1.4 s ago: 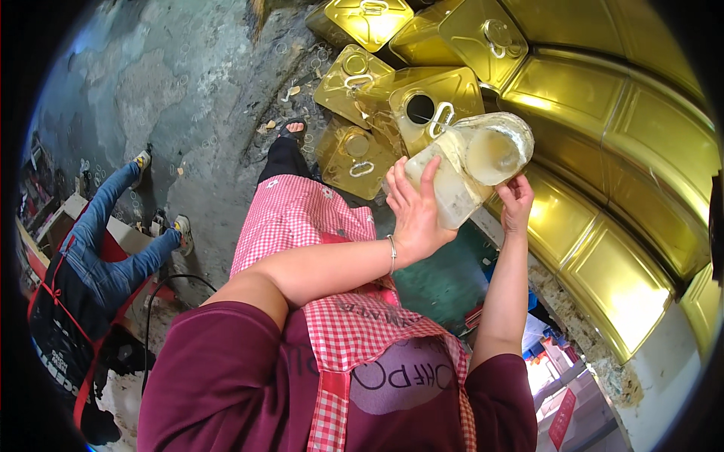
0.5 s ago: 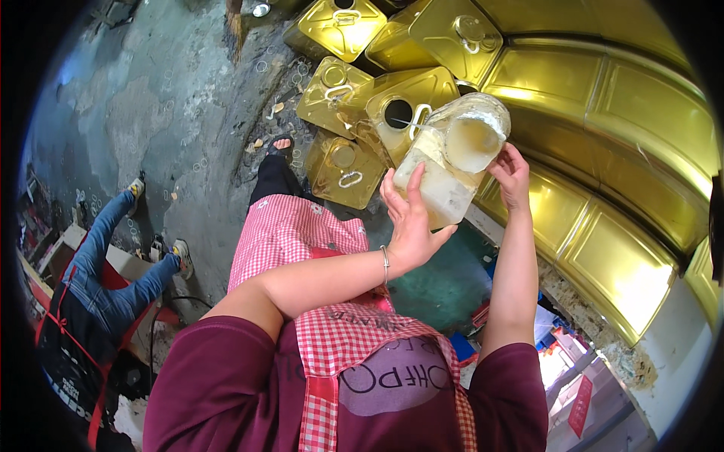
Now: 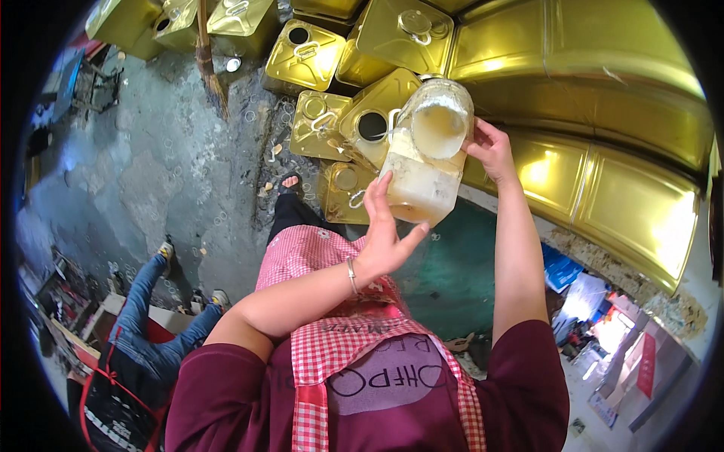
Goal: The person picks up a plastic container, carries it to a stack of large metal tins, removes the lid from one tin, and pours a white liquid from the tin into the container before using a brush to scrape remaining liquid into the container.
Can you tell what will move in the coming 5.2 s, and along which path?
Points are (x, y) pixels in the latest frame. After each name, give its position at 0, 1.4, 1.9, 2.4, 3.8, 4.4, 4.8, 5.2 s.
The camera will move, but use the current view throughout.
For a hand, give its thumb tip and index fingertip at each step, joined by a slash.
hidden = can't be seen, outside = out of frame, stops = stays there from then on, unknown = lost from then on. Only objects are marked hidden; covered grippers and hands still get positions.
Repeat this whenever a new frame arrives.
translucent plastic container: (428, 153) (433, 152) (429, 131) (417, 102) (328, 49) (317, 63) (372, 68) (413, 105)
flat white-handled brush: hidden hidden hidden hidden hidden hidden (528, 273) (470, 193)
left hand: (420, 224)/(387, 172) (468, 86)/(450, 98) (433, 45)/(426, 66) (385, 31)/(393, 46) (289, 7)/(296, 15) (283, 22)/(299, 24) (316, 44)/(319, 35) (353, 61)/(363, 67)
right hand: (463, 145)/(464, 116) (461, 153)/(464, 135) (476, 185)/(453, 181) (483, 123)/(464, 128) (561, 229)/(562, 226) (576, 201)/(578, 199) (527, 276)/(527, 275) (480, 203)/(482, 197)

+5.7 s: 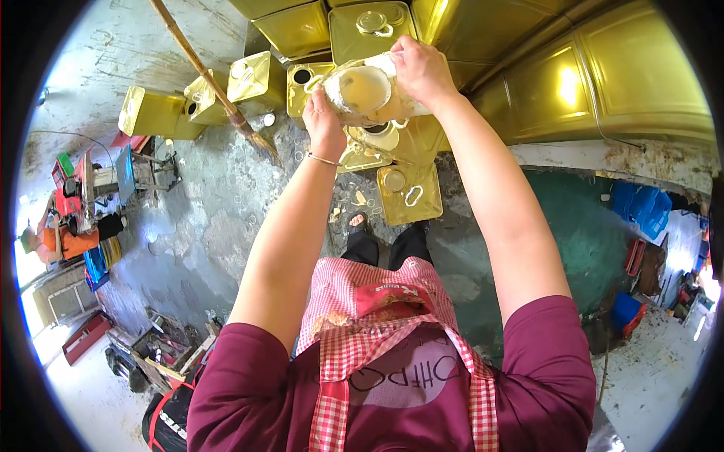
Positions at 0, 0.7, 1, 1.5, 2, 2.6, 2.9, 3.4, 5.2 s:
translucent plastic container: (376, 90) (386, 83) (384, 82) (386, 85) (384, 80) (383, 82) (388, 89) (397, 88) (391, 75)
flat white-handled brush: (385, 62) (376, 120) (384, 121) (401, 122) (389, 121) (414, 81) (410, 105) (383, 114) (378, 129)
left hand: (314, 85)/(328, 82) (314, 86)/(329, 85) (316, 80)/(331, 81) (318, 75)/(332, 75) (311, 79)/(322, 75) (317, 77)/(330, 76) (318, 79)/(330, 78) (327, 66)/(342, 69) (334, 63)/(338, 57)
right hand: (393, 54)/(396, 51) (405, 118)/(406, 116) (413, 131)/(407, 123) (420, 131)/(411, 124) (398, 137)/(388, 128) (425, 83)/(424, 80) (410, 103)/(406, 98) (416, 124)/(405, 114) (380, 150)/(378, 147)

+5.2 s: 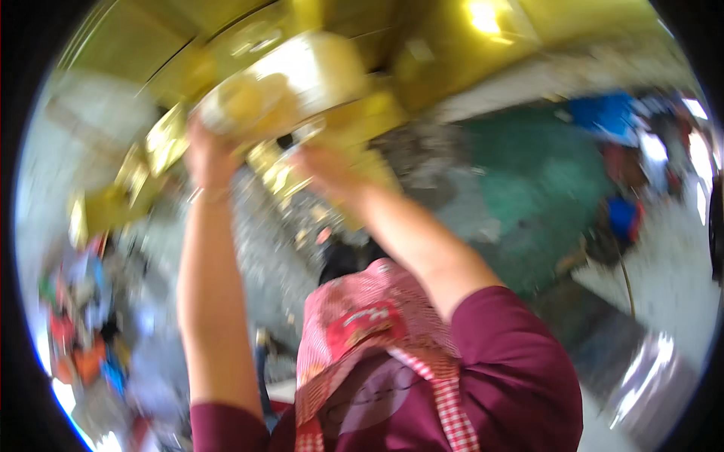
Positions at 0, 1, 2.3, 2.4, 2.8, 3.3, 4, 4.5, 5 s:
flat white-handled brush: (294, 147) (335, 150) (294, 139) (298, 151) (300, 164) (305, 162) (294, 148) (283, 160) (298, 145)
left hand: (215, 105)/(221, 95) (205, 98)/(223, 92) (214, 91)/(229, 86) (215, 92)/(229, 86) (215, 93)/(230, 87) (213, 95)/(227, 91) (215, 95)/(232, 93) stops
right hand: (304, 167)/(302, 165) (348, 147)/(345, 144) (317, 149)/(299, 143) (318, 155)/(300, 150) (323, 170)/(306, 164) (329, 165)/(316, 159) (309, 153)/(301, 145) (302, 162)/(288, 153) (320, 150)/(311, 142)

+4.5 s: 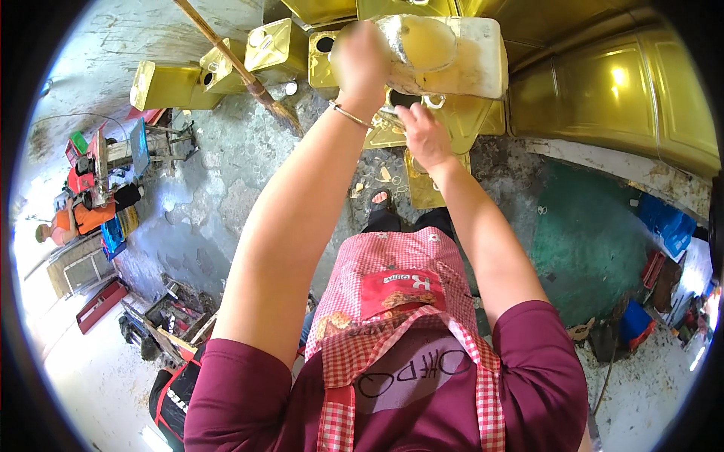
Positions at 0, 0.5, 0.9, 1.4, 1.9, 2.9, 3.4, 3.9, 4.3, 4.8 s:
translucent plastic container: (439, 55) (436, 58) (442, 56) (418, 71) (416, 81) (415, 68) (450, 54) (461, 64) (445, 68) (445, 69)
flat white-handled brush: (394, 114) (413, 107) (427, 114) (467, 140) (432, 59) (424, 125) (515, 190) (537, 125) (459, 59) (459, 57)
left hand: (367, 22)/(384, 34) (361, 26)/(378, 33) (359, 29)/(372, 30) (335, 76)/(351, 69) (341, 88)/(359, 82) (329, 78)/(346, 71) (388, 24)/(405, 33) (409, 29)/(420, 36) (394, 49)/(408, 53) (401, 56)/(415, 57)
right hand: (411, 125)/(402, 111) (433, 123)/(428, 112) (438, 117)/(438, 116) (503, 120)/(492, 116) (443, 42)/(440, 35) (451, 117)/(444, 113) (540, 198)/(533, 190) (574, 154)/(566, 138) (502, 62)/(499, 53) (487, 57)/(482, 50)

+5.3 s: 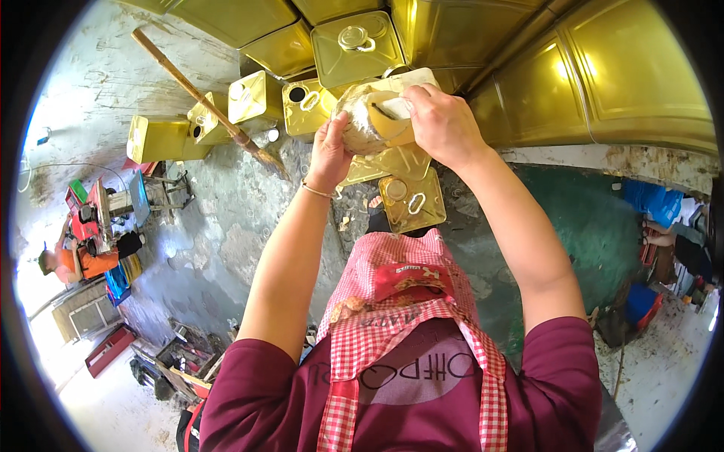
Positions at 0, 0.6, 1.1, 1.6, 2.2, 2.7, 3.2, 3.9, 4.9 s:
translucent plastic container: (385, 112) (391, 119) (384, 120) (369, 113) (367, 113) (374, 107) (337, 123) (265, 251) (278, 234)
flat white-handled brush: (395, 108) (399, 127) (384, 125) (366, 115) (349, 124) (255, 241) stops
round metal tin lid: (352, 37) (352, 37) (352, 37) (352, 37) (352, 37) (352, 37) (352, 37) (356, 38) (362, 139)
left hand: (341, 113)/(357, 109) (348, 126)/(360, 117) (332, 129)/(346, 118) (308, 130)/(326, 119) (307, 127)/(324, 119) (315, 114)/(336, 107) (248, 160)/(272, 136) (241, 282)/(249, 267) (246, 257)/(259, 243)
right hand: (413, 106)/(409, 98) (409, 125)/(407, 119) (404, 125)/(403, 116) (382, 125)/(378, 112) (356, 113)/(358, 98) (455, 95)/(464, 87) (460, 143)/(465, 137) (365, 52)/(368, 25) (371, 168)/(385, 126)

